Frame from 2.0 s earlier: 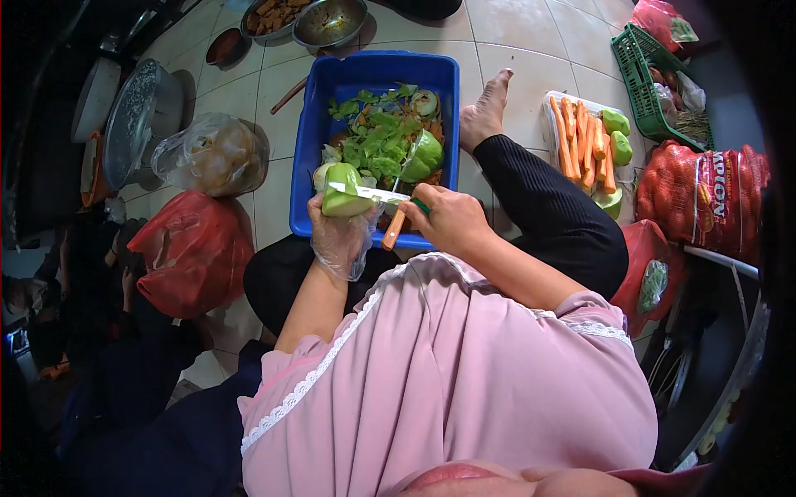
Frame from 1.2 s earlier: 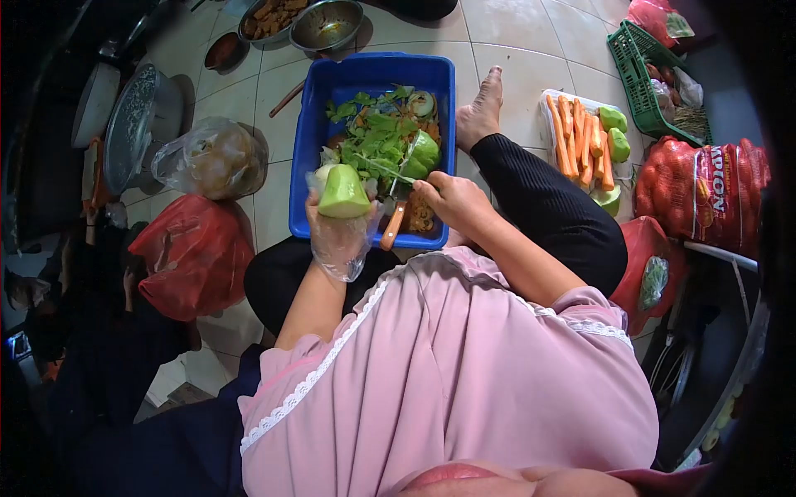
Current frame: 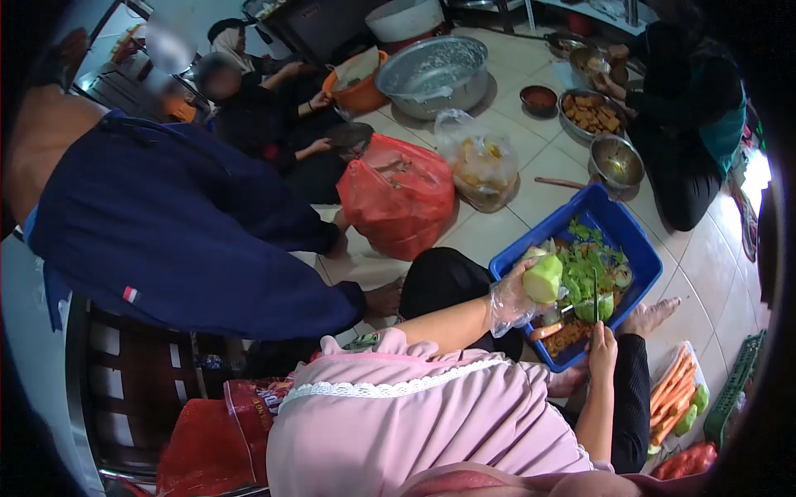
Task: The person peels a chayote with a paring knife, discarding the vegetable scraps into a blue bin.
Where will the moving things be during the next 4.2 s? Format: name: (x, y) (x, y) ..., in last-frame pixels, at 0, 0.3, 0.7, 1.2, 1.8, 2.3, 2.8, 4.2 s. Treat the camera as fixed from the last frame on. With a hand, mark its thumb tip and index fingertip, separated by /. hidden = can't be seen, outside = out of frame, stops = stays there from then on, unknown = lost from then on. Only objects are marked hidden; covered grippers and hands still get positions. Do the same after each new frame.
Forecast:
partly peeled green chayote half: (542, 278) (551, 285) (552, 277) (574, 292) (570, 286) (569, 288) stops
green-handled paring knife: (596, 311) (601, 309) (601, 310) (591, 328) (584, 319) (598, 309) (583, 320) (595, 316)
left hand: (533, 258)/(555, 264) (541, 267)/(560, 270) (534, 260)/(562, 269) (563, 275)/(583, 281) (558, 270)/(577, 279) (558, 271)/(578, 279) (557, 275)/(576, 285) (556, 276)/(578, 287)
right hand: (600, 321)/(591, 338) (600, 324)/(595, 338) (597, 331)/(604, 329) (595, 345)/(594, 352) (586, 334)/(591, 340) (601, 325)/(595, 331) (586, 335)/(588, 343) (597, 328)/(596, 339)

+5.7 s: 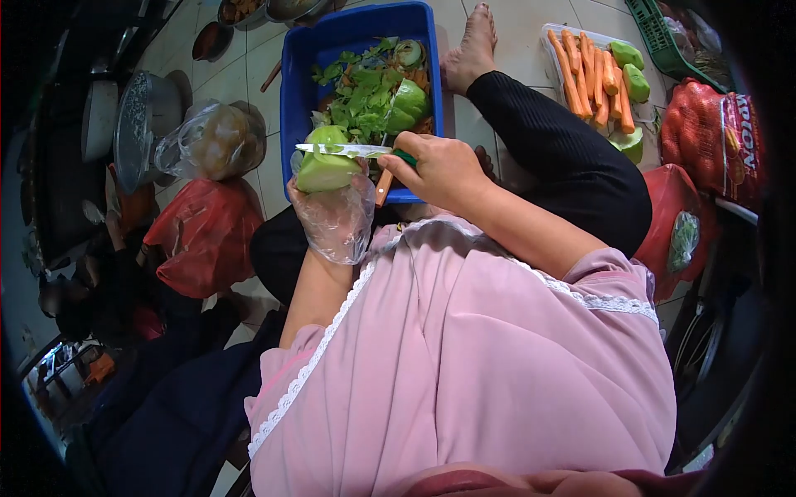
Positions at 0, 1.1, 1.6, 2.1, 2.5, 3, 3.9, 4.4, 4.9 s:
partly peeled green chayote half: (326, 160) (329, 157) (338, 157) (335, 167) (314, 161) (332, 161) (343, 174) (333, 184) (332, 176)
green-handled paring knife: (371, 150) (380, 135) (375, 145) (383, 144) (386, 129) (393, 151) (370, 160) (368, 158) (376, 141)
left hand: (294, 172)/(328, 142) (287, 165)/(333, 138) (301, 169)/(335, 140) (304, 173)/(336, 142) (269, 171)/(310, 141) (283, 162)/(330, 137) (318, 181)/(325, 150) (305, 190)/(313, 166) (307, 183)/(312, 155)
right hand: (384, 160)/(405, 158) (394, 145)/(409, 158) (389, 154)/(413, 154) (398, 150)/(418, 150) (400, 137)/(418, 144) (395, 147)/(408, 173) (383, 169)/(405, 166) (382, 169)/(402, 164) (392, 151)/(415, 153)

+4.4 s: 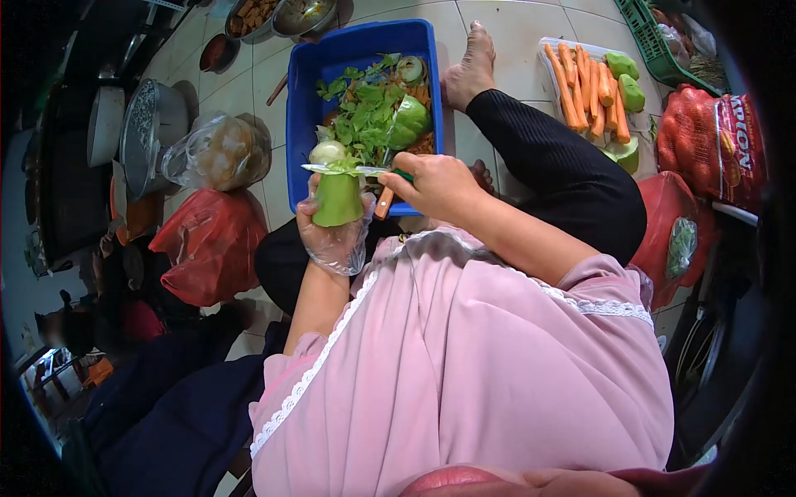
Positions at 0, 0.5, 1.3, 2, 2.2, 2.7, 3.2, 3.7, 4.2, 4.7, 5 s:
partly peeled green chayote half: (338, 196) (337, 188) (337, 192) (324, 179) (326, 185) (324, 186) (333, 182) (338, 182) (337, 186) (335, 182) (324, 181)
green-handled paring knife: (372, 171) (379, 156) (371, 169) (383, 159) (385, 158) (379, 171) (374, 169) (375, 174) (382, 161) (378, 169) (373, 161)
left hand: (311, 202)/(319, 178) (313, 194)/(318, 168) (327, 206)/(314, 170) (286, 187)/(315, 161) (285, 191)/(326, 160) (282, 183)/(327, 160) (301, 164)/(334, 150) (308, 165)/(336, 152) (311, 169)/(338, 154) (301, 170)/(326, 152) (295, 173)/(323, 152)
right hand: (385, 182)/(404, 178) (394, 165)/(416, 167) (387, 177)/(409, 176) (394, 163)/(407, 176) (396, 162)/(407, 181) (390, 174)/(406, 195) (390, 179)/(411, 178) (391, 183)/(415, 173) (398, 166)/(419, 161) (393, 176)/(418, 168) (390, 171)/(412, 166)

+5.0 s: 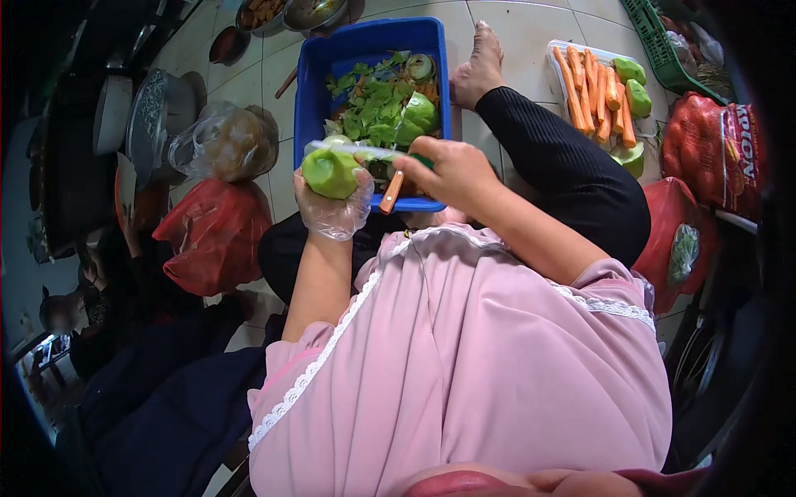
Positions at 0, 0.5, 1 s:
partly peeled green chayote half: (331, 173) (343, 175) (343, 192)
left hand: (302, 164)/(331, 144) (322, 163)/(347, 148) (313, 181)/(348, 166)

